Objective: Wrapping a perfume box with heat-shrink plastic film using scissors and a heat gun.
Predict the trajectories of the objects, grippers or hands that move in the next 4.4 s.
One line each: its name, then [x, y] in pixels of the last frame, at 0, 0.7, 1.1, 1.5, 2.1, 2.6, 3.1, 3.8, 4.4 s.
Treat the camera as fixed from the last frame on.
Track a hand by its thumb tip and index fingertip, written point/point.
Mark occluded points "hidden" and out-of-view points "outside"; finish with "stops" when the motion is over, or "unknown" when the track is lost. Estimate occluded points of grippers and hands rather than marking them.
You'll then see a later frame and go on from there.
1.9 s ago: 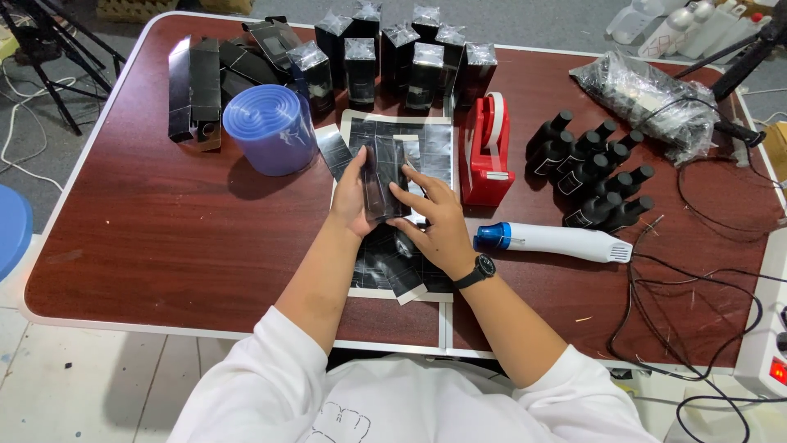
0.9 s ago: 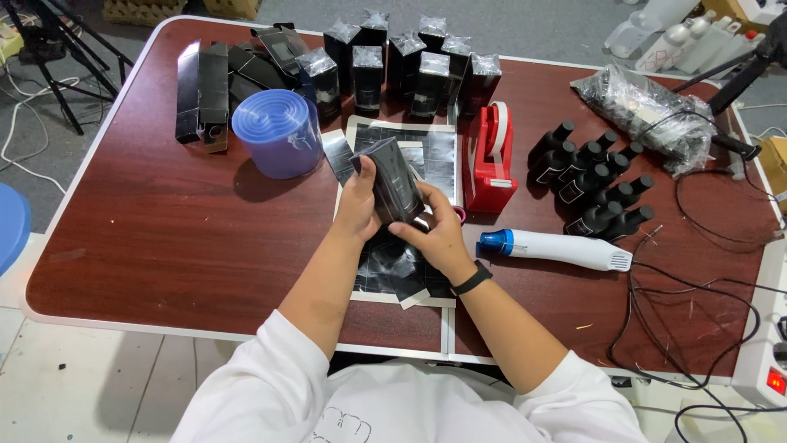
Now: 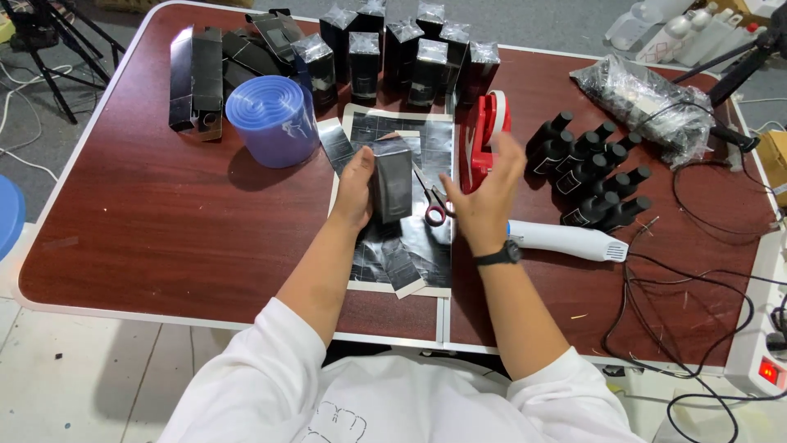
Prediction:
black perfume box in clear film: [391, 181] [399, 190] [398, 190] [393, 194] [388, 201] [391, 197] [347, 199] [348, 214] [346, 215]
white heat gun with blue nozzle: [556, 240] [556, 240] [556, 240] [556, 240] [549, 245] [562, 240] [508, 234] [545, 214] [552, 204]
left hand: [367, 143]/[388, 152] [388, 159]/[405, 148] [387, 160]/[403, 150] [386, 185]/[401, 164] [375, 194]/[401, 169] [398, 219]/[393, 170] [330, 167]/[357, 166] [334, 187]/[344, 191] [335, 181]/[350, 189]
right hand: [444, 170]/[493, 137] [466, 184]/[521, 156] [466, 184]/[521, 157] [536, 204]/[565, 205] [587, 228]/[623, 238] [609, 227]/[620, 237] [590, 198]/[545, 177] [626, 204]/[582, 194] [587, 188]/[576, 187]

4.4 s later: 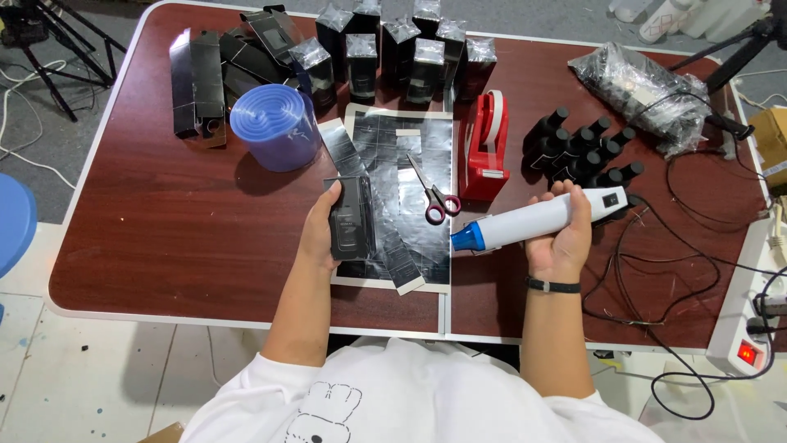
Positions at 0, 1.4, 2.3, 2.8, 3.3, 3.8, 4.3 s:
white heat gun with blue nozzle: [539, 220] [539, 203] [533, 189] [539, 188] [538, 190] [531, 193] [529, 197]
right hand: [578, 187]/[568, 186] [560, 192]/[581, 196] [555, 180]/[572, 184] [560, 178]/[580, 184] [562, 180]/[581, 184] [554, 185]/[577, 184] [551, 187]/[576, 186]

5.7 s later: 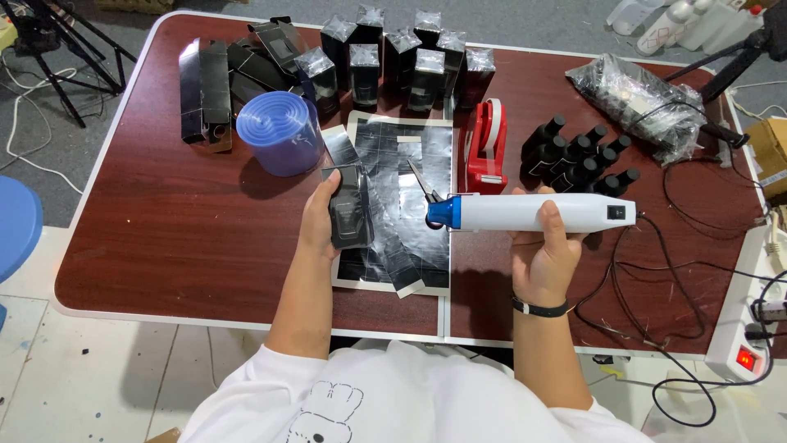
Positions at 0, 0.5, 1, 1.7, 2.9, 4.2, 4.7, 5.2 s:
white heat gun with blue nozzle: [531, 213] [522, 217] [522, 220] [530, 194] [536, 196] [555, 212] [552, 205] [549, 195]
left hand: [340, 176]/[347, 184] [337, 173]/[346, 183] [335, 172]/[346, 184] [342, 176]/[353, 187] [345, 174]/[355, 185] [314, 168]/[348, 164] [329, 171]/[341, 182] [337, 175]/[345, 185]
right hand: [548, 204]/[575, 201] [537, 208]/[563, 206] [536, 209]/[561, 209] [543, 185]/[577, 184] [554, 190]/[584, 187] [568, 203]/[611, 199] [568, 198]/[601, 197] [570, 187]/[598, 187]

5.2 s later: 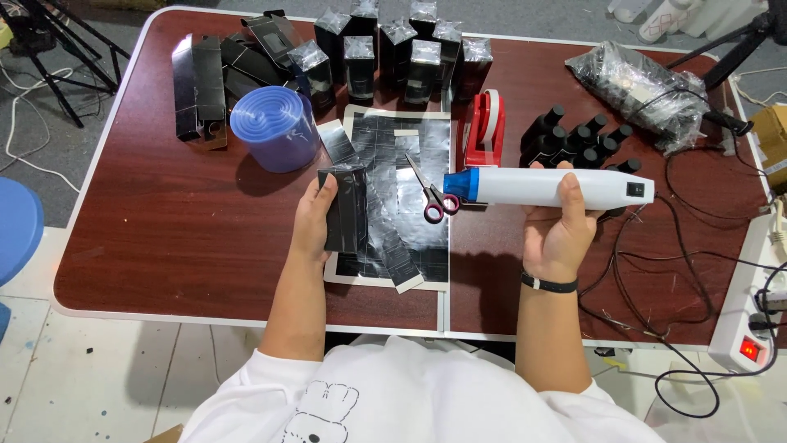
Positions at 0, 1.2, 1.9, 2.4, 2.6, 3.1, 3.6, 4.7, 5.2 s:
white heat gun with blue nozzle: [548, 187] [543, 181] [539, 191] [531, 197] [529, 199] [535, 203] [542, 210] [542, 171] [539, 166]
left hand: [332, 170]/[341, 181] [336, 172]/[344, 179] [335, 167]/[345, 177] [330, 166]/[340, 168] [328, 166]/[338, 167] [323, 164]/[332, 163] [321, 164]/[330, 161] [344, 169]/[350, 182] [345, 168]/[351, 181]
right hand: [569, 179]/[598, 178] [567, 173]/[595, 168] [556, 183]/[589, 175] [548, 187]/[575, 182] [543, 189]/[571, 185] [547, 194]/[576, 187] [555, 200]/[586, 191] [557, 160]/[594, 153] [550, 157]/[594, 151]

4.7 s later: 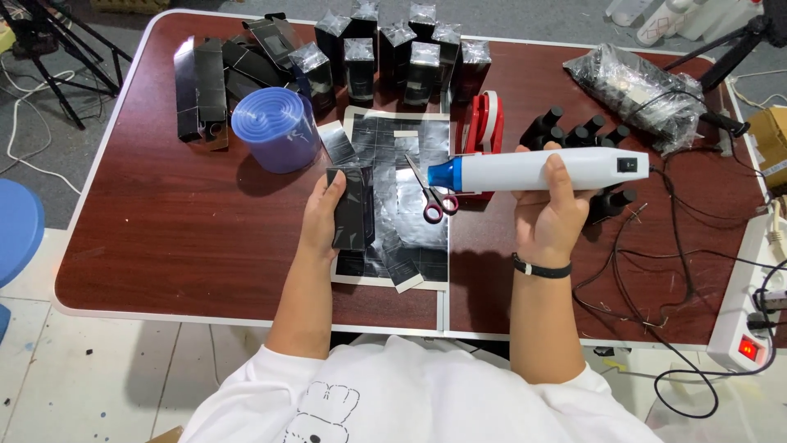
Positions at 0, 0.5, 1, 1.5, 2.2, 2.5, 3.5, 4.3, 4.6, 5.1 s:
black perfume box in clear film: [350, 209] [351, 209] [348, 202] [339, 197] [345, 204] stops
white heat gun with blue nozzle: [539, 171] [536, 167] [531, 203] [557, 203] [538, 204] [538, 200] [546, 174] [539, 178] [539, 182] [536, 189]
left hand: [343, 169]/[349, 182] [344, 168]/[350, 181] [333, 168]/[342, 172] [309, 167]/[348, 173] [327, 171]/[337, 175] [337, 174]/[344, 176] [339, 174]/[345, 175] [335, 175]/[344, 177] [327, 174]/[335, 158] [328, 170]/[338, 160]
right hand: [554, 160]/[591, 154] [547, 157]/[590, 152] [545, 191]/[578, 182] [569, 194]/[609, 191] [552, 195]/[584, 192] [554, 190]/[584, 189] [565, 165]/[601, 167] [559, 171]/[590, 167] [559, 172]/[588, 168] [551, 179]/[583, 174]

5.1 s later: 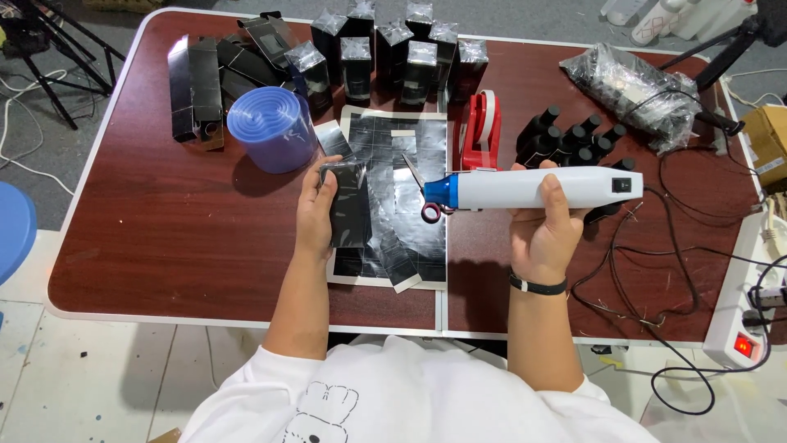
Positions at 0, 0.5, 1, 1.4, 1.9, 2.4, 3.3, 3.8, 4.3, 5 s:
white heat gun with blue nozzle: [534, 190] [526, 200] [534, 205] [545, 171] [538, 174] [528, 203] [544, 201] [544, 186] [545, 171] [541, 173]
left hand: [325, 171]/[335, 160] [327, 169]/[336, 156] [326, 167]/[335, 156] [328, 170]/[338, 157] [327, 170]/[337, 158] [318, 173]/[338, 169] [334, 177]/[328, 152] [337, 184]/[335, 159] [338, 185]/[336, 162] [344, 184]/[341, 162]
right hand: [549, 179]/[580, 174] [539, 189]/[568, 182] [546, 196]/[580, 189] [559, 162]/[602, 158] [557, 164]/[592, 155] [542, 193]/[570, 187] [562, 192]/[591, 192] [564, 176]/[592, 178] [563, 162]/[598, 164] [560, 165]/[587, 164]

